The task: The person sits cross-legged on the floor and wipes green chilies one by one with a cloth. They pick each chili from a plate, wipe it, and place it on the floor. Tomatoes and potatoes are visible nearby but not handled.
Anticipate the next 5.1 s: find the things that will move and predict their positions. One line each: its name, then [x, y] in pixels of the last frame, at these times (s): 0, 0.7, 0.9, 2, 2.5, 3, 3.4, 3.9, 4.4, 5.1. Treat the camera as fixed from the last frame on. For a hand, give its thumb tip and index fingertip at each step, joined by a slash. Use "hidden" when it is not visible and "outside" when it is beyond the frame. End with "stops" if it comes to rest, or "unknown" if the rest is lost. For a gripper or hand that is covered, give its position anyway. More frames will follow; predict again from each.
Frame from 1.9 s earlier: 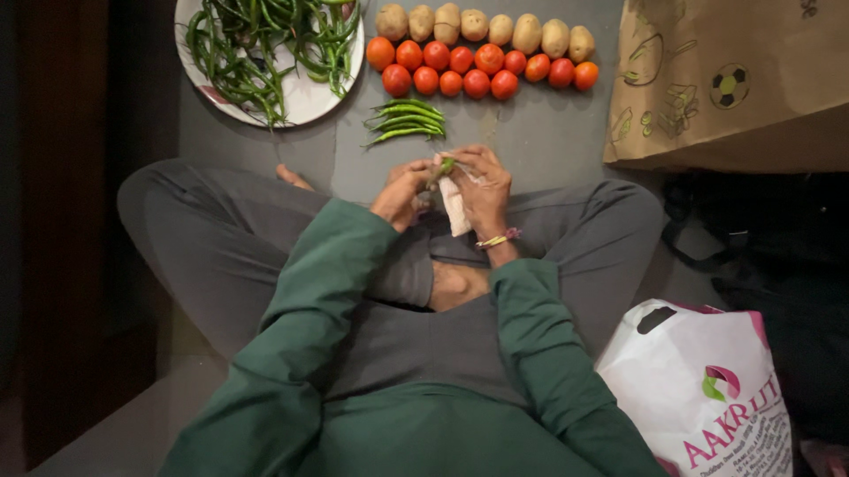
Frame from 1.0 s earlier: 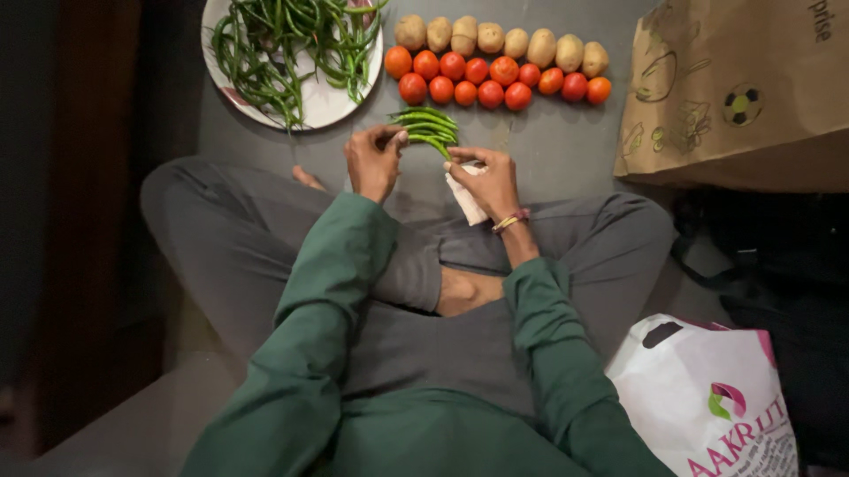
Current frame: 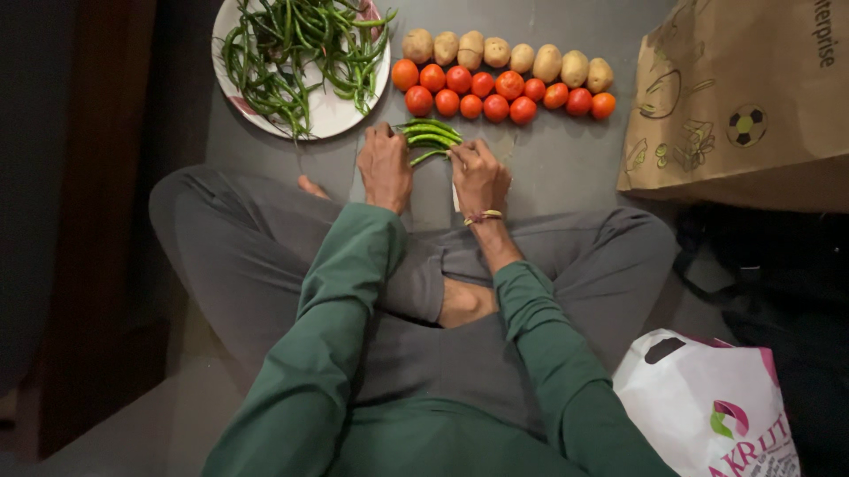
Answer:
pale pink cloth: [456, 196] [543, 222] [548, 207] [552, 198] [538, 201] [519, 190] [497, 181] [506, 173] [532, 167] [514, 173]
green chili: hidden hidden hidden outside [473, 164] [494, 164] [507, 169] [511, 163] [510, 184] [495, 197]
left hand: [401, 154]/[402, 144] [379, 41]/[369, 37] [395, 30]/[382, 2] outside [471, 188]/[472, 179] [476, 185]/[478, 190] [488, 193]/[490, 191] [483, 202]/[488, 192] [480, 201]/[483, 199] [484, 204]/[480, 204]
right hand: [449, 152]/[453, 147] [581, 202]/[548, 191] [575, 190]/[549, 176] [575, 176]/[550, 167] [577, 183]/[536, 166] [541, 186]/[516, 165] [511, 199]/[498, 179] [505, 184]/[510, 164] [546, 167]/[542, 153] [516, 176]/[515, 167]

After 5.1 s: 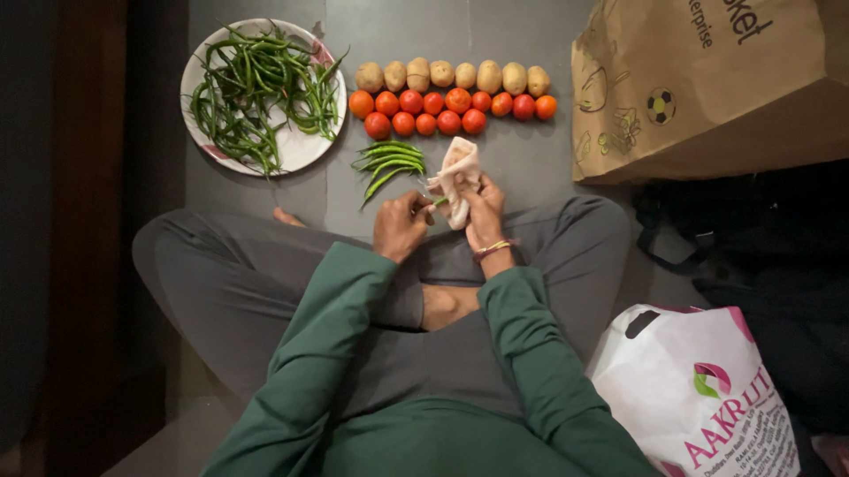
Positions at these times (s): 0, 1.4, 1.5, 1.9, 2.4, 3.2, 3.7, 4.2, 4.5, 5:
pale pink cloth: [458, 176] [450, 177] [457, 174] [449, 172] [436, 181] [417, 205] [434, 187] [430, 199] [445, 184] [440, 189]
green chili: [442, 200] [432, 200] [437, 202] [430, 170] [430, 163] [395, 177] [411, 177] [406, 182] [381, 160] [434, 186]
left hand: [431, 207]/[428, 207] [424, 206]/[420, 206] [423, 208]/[421, 207] [417, 196]/[416, 197] [416, 194]/[412, 185] [384, 167]/[383, 170] [399, 177]/[400, 171] [393, 181]/[394, 176] [376, 164]/[385, 171] [420, 197]/[424, 207]
right hand: [459, 178]/[458, 171] [450, 177]/[450, 172] [456, 173]/[458, 169] [471, 166]/[453, 163] [440, 178]/[433, 174] [413, 207]/[409, 199] [431, 189]/[435, 184] [426, 199]/[428, 193] [449, 179]/[445, 176] [438, 188]/[438, 182]

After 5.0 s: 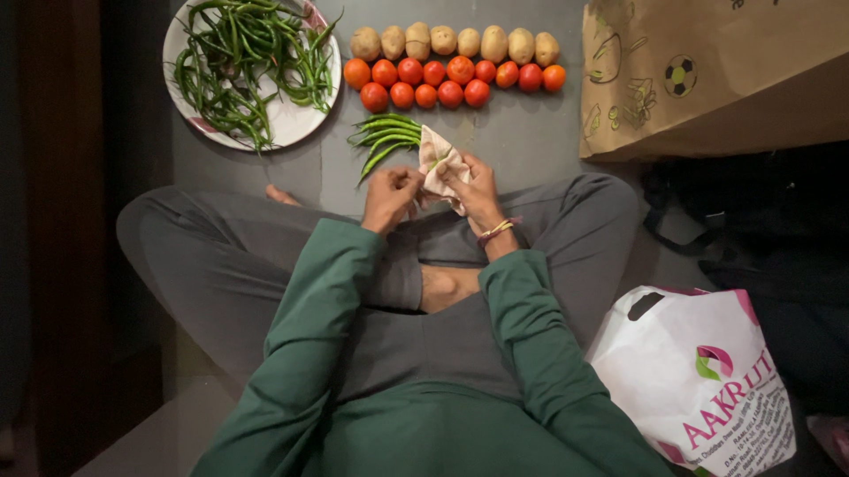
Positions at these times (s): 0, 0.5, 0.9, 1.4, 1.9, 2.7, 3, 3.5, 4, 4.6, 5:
pale pink cloth: [442, 167] [448, 161] [498, 146] [437, 165] [444, 163] [487, 151] [448, 161] [444, 168] [455, 168] [442, 167] [430, 176]
green chili: [435, 164] [440, 162] [450, 178] [426, 154] [443, 162] [444, 176] [423, 154] [439, 167] [440, 169] [418, 161] [428, 159]
left hand: [420, 176]/[425, 186] [428, 177]/[433, 190] [429, 182]/[430, 193] [413, 173]/[420, 179] [425, 182]/[428, 190] [427, 180]/[424, 190] [411, 167]/[418, 183] [424, 178]/[423, 190] [429, 182]/[429, 189] [412, 170]/[420, 185] [417, 175]/[402, 174]
right hand: [439, 167]/[439, 160] [447, 157]/[445, 152] [510, 132]/[502, 127] [444, 163]/[432, 163] [444, 162]/[442, 152] [490, 149]/[490, 134] [453, 159]/[450, 150] [442, 167]/[440, 162] [453, 161]/[447, 151] [466, 154]/[446, 154] [433, 164]/[423, 172]

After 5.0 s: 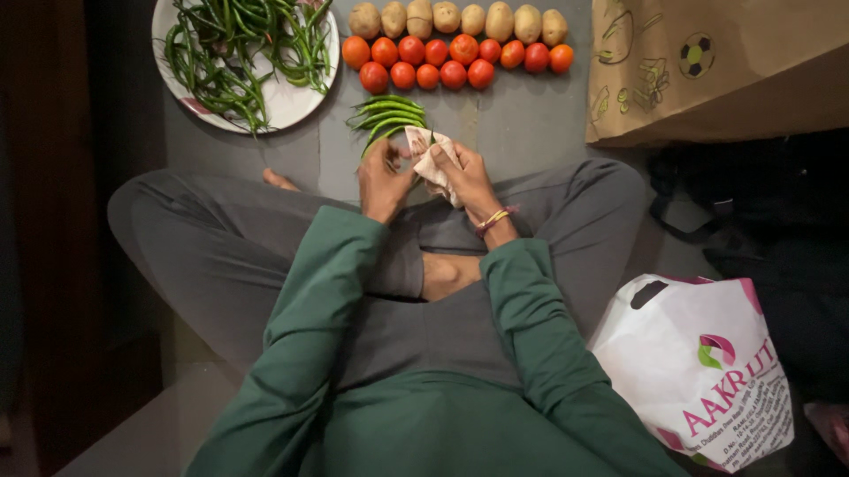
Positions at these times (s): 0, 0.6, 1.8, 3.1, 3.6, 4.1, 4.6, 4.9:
pale pink cloth: [432, 159] [428, 173] [459, 146] [475, 136] [446, 146] [448, 148] [462, 137] [470, 134]
green chili: [431, 140] [422, 187] [427, 126] [445, 149] [437, 123] [451, 134] [448, 150] [444, 160]
left hand: [419, 158]/[403, 156] [410, 144]/[406, 143] [401, 139]/[401, 135] [435, 169]/[438, 174] [421, 160]/[429, 164] [430, 169]/[430, 182] [437, 170]/[441, 180] [437, 176]/[444, 180]
right hand: [436, 147]/[426, 154] [420, 168]/[415, 164] [459, 136]/[453, 133] [476, 129]/[471, 131] [455, 142]/[439, 146] [440, 149]/[442, 143] [455, 135]/[458, 128] [464, 132]/[467, 125]

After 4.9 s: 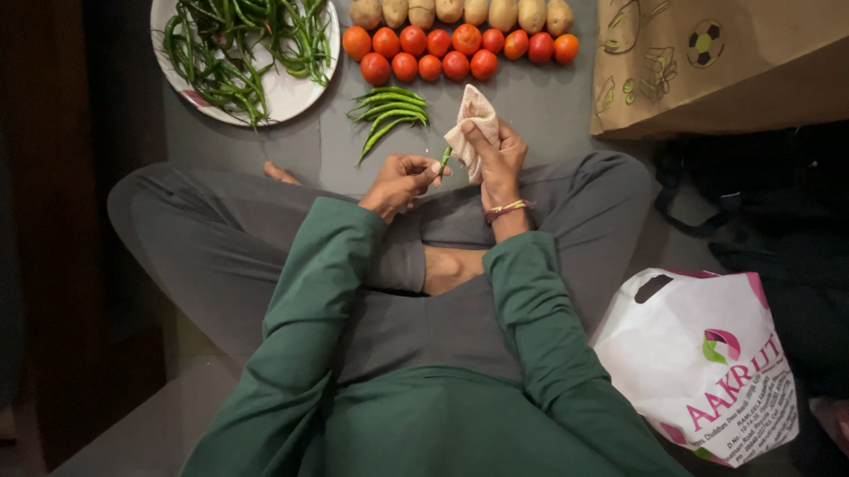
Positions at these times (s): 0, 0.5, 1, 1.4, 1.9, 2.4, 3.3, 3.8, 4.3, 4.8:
pale pink cloth: [474, 127] [480, 124] [470, 130] [462, 130] [432, 153] [423, 165] [445, 174] [441, 150] [429, 140] [433, 141]
green chili: [447, 154] [449, 149] [441, 122] [425, 107] [429, 129] [380, 136] [410, 143] [401, 124] [392, 117] [392, 118]
left hand: [439, 169]/[446, 174] [440, 169]/[446, 175] [425, 152]/[431, 158] [415, 145]/[422, 151] [410, 131]/[406, 117] [366, 117]/[364, 116] [415, 147]/[413, 127] [382, 131]/[376, 125] [372, 129]/[368, 123] [377, 130]/[362, 120]
right hand: [467, 125]/[470, 118] [474, 120]/[477, 115] [492, 116]/[472, 131] [482, 122]/[463, 119] [423, 155]/[427, 147] [416, 168]/[419, 157] [431, 151]/[431, 144] [433, 123]/[438, 117] [423, 118]/[425, 112] [425, 115]/[434, 113]

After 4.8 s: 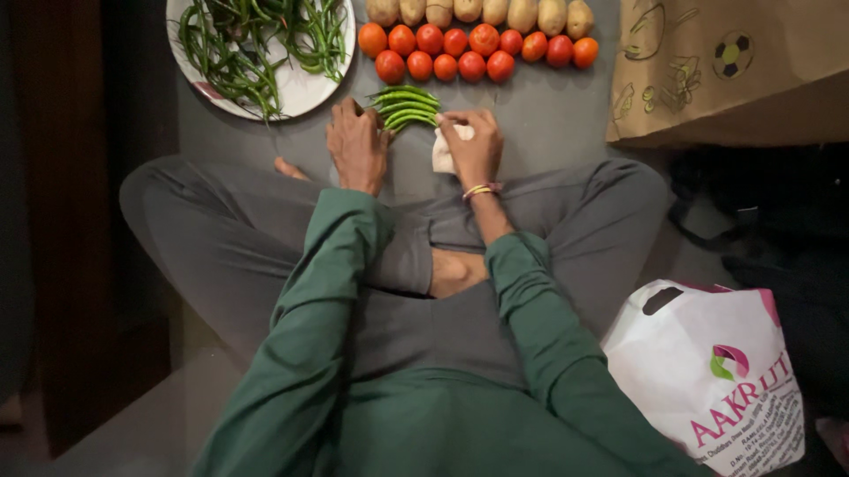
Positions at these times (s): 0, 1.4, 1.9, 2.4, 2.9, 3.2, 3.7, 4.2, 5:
pale pink cloth: [447, 147] [499, 144] [472, 138] [484, 144] [526, 130] [532, 130] [474, 145] [513, 135] [483, 140]
green chili: hidden [316, 43] [470, 107] [498, 121] [495, 154] [490, 144] [479, 119] [484, 160] [484, 121]
left hand: [391, 134]/[377, 123] [315, 59]/[313, 74] [447, 146]/[451, 150] [462, 164]/[466, 165] [472, 177]/[472, 178] [465, 168]/[468, 170] [457, 164]/[460, 177] [471, 177]/[469, 178] [460, 161]/[465, 166]
right hand: [441, 119]/[450, 118] [545, 127]/[492, 118] [498, 140]/[467, 125] [482, 143]/[485, 128] [527, 128]/[527, 121] [551, 125]/[534, 117] [467, 147]/[472, 128] [509, 131]/[514, 124] [498, 136]/[479, 131]

